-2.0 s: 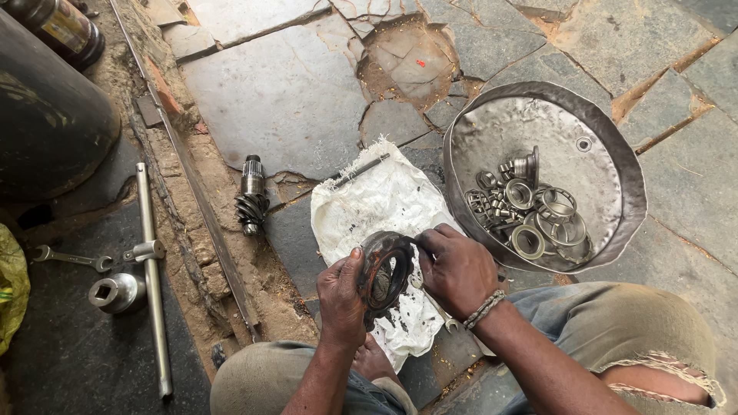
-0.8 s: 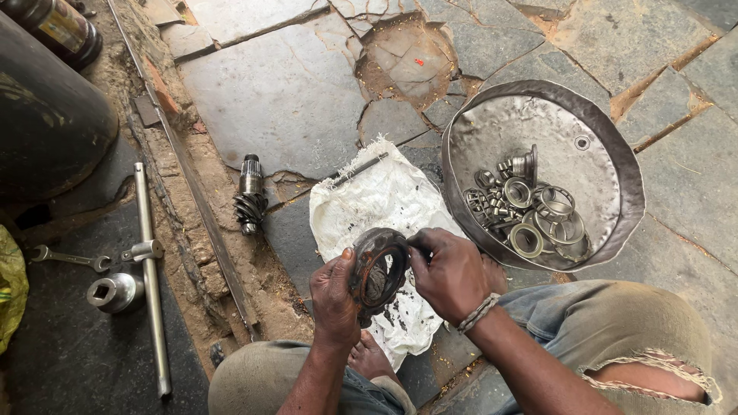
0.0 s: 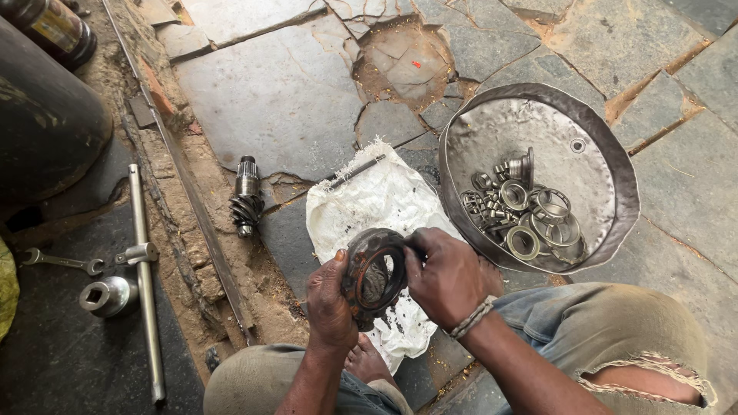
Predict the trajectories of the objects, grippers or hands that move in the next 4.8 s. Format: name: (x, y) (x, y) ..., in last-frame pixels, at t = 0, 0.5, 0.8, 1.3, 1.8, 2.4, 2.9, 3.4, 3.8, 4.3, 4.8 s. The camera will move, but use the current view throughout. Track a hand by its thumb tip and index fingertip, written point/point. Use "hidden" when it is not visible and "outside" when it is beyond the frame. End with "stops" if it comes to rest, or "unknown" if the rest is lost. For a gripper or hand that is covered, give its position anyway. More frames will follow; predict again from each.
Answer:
left hand: (340, 258)/(361, 264) (340, 258)/(362, 265) (331, 254)/(357, 256) (335, 258)/(360, 261) (333, 257)/(359, 261) (329, 254)/(353, 256) (335, 256)/(354, 267) (336, 255)/(359, 261) (337, 254)/(361, 256) (326, 253)/(349, 248) (324, 252)/(347, 244)
right hand: (405, 250)/(408, 247) (409, 249)/(410, 244) (419, 243)/(417, 241) (415, 254)/(415, 247) (414, 238)/(414, 241) (411, 247)/(412, 241) (409, 249)/(410, 247) (419, 231)/(417, 232) (414, 248)/(414, 245) (407, 245)/(405, 247) (425, 257)/(426, 254)

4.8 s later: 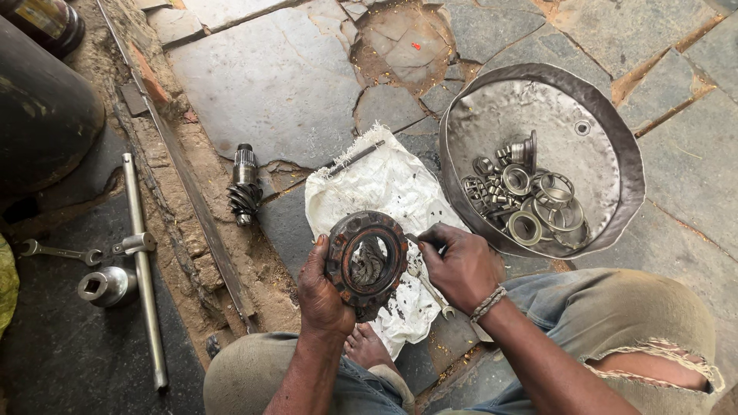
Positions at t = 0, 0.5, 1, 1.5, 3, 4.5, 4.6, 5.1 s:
thin metal scraper blade: (413, 239) (405, 243) (407, 239) (400, 231) (426, 232) (418, 238) (418, 242) (418, 263)
left hand: (320, 241)/(344, 233) (315, 242)/(341, 233) (311, 241)/(333, 230) (307, 241)/(330, 227) (316, 237)/(347, 228) (303, 233)/(333, 220) (303, 234)/(332, 219) (310, 237)/(339, 228)
right hand: (424, 246)/(424, 242) (405, 246)/(406, 249) (415, 242)/(415, 241) (407, 235)/(406, 241) (435, 245)/(429, 235) (433, 246)/(427, 238) (431, 249)/(424, 241) (427, 266)/(422, 266)

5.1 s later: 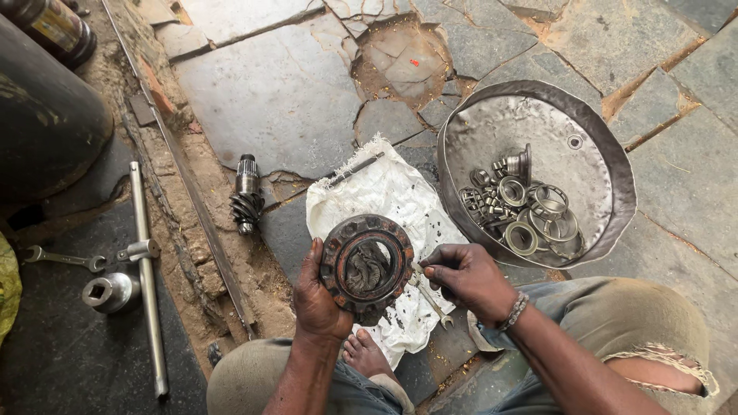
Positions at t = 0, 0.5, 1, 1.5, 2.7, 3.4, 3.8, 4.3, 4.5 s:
rusty notched metal ring: (367, 262) (362, 256) (372, 264) (372, 271) (364, 258) (366, 260) (361, 259) (355, 252) (354, 255)
thin metal scraper blade: (419, 269) (409, 251) (415, 261) (426, 270) (413, 262) (413, 259) (413, 266) (406, 261) (404, 273)
left hand: (313, 242)/(341, 234) (309, 241)/(337, 228) (325, 242)/(353, 241) (326, 248)/(354, 247) (312, 241)/(340, 230) (316, 242)/(343, 233) (307, 242)/(336, 231) (301, 242)/(328, 228) (300, 242)/(327, 231)
right hand: (427, 271)/(422, 271) (417, 256)/(417, 251) (435, 274)/(422, 267) (444, 276)/(435, 270) (419, 265)/(416, 264) (423, 263)/(419, 258) (421, 267)/(418, 270) (411, 269)/(412, 265) (407, 276)/(407, 275)

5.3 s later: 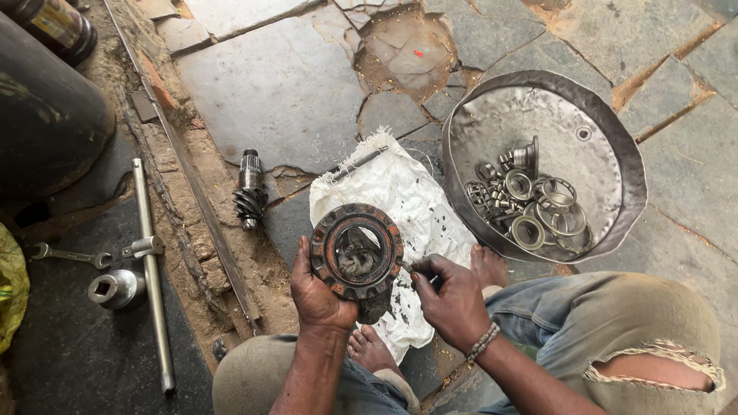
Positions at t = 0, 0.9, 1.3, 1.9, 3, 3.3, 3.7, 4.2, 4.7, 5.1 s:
thin metal scraper blade: (408, 269) (402, 256) (405, 256) (401, 280) (396, 280) (394, 277) (384, 289) (384, 282) (386, 268) (386, 267)
dark greasy rag: (360, 263) (356, 258) (359, 259) (359, 265) (368, 300) (371, 302) (366, 304) (364, 297) stops
right hand: (414, 276)/(413, 272) (411, 267)/(408, 267) (412, 268)/(408, 264) (409, 282)/(404, 283) (406, 285)/(404, 280) (401, 286)/(400, 283) (389, 292)/(390, 294) (388, 285)/(386, 287) (392, 273)/(393, 273) (405, 284)/(392, 274)

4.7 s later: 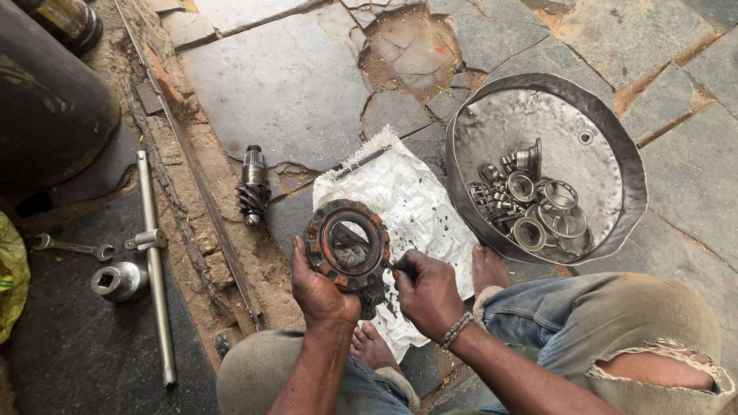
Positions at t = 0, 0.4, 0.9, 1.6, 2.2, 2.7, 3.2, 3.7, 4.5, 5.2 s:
thin metal scraper blade: (390, 266) (390, 265) (398, 272) (395, 274) (392, 284) (391, 283) (384, 281) (382, 280) (384, 280) (376, 291)
dark greasy rag: (369, 296) (367, 295) (371, 299) (368, 297) (372, 298) (373, 298) (373, 290) (370, 298) (371, 290) (350, 250)
left hand: (294, 242)/(322, 221) (304, 231)/(331, 219) (306, 235)/(331, 221) (296, 235)/(323, 220) (300, 231)/(329, 219) (302, 235)/(329, 220) (297, 246)/(324, 227) (295, 239)/(322, 223) (304, 237)/(329, 222) (291, 240)/(318, 221)
right hand: (396, 271)/(396, 271) (409, 282)/(396, 272) (414, 289)/(411, 281) (407, 282)/(405, 278) (397, 285)/(396, 289) (396, 292)/(392, 290) (387, 286)/(387, 292) (386, 291)/(377, 285) (390, 281)/(389, 283) (380, 289)/(378, 293)

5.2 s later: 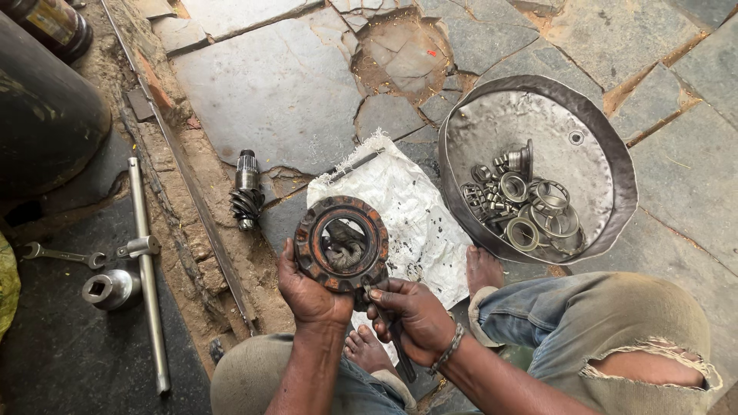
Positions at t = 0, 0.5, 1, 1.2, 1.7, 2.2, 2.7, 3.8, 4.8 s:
rusty notched metal ring: (341, 242) (334, 241) (335, 244) (336, 246) (339, 245) (343, 243) (401, 254) (396, 248) (364, 234)
thin metal scraper blade: (371, 293) (379, 279) (371, 276) (371, 275) (378, 275) (379, 291) hidden (447, 292) (418, 247)
dark greasy rag: (345, 252) (361, 290) (361, 294) (360, 293) (365, 294) (364, 293) (407, 260) (417, 305) (395, 284)
left hand: (286, 243)/(313, 224) (277, 241)/(304, 223) (283, 246)/(309, 226) (287, 245)/(314, 226) (290, 244)/(313, 226) (293, 241)/(321, 224) (347, 244)/(384, 237) (372, 245)/(385, 230) (348, 246)/(351, 233)
right hand: (376, 291)/(373, 295) (380, 282)/(377, 287) (374, 287)/(381, 283) (375, 287)/(381, 283) (384, 286)/(381, 279) (387, 285)/(388, 288) (448, 218)/(437, 225) (446, 230)/(438, 231) (425, 253)/(422, 245)

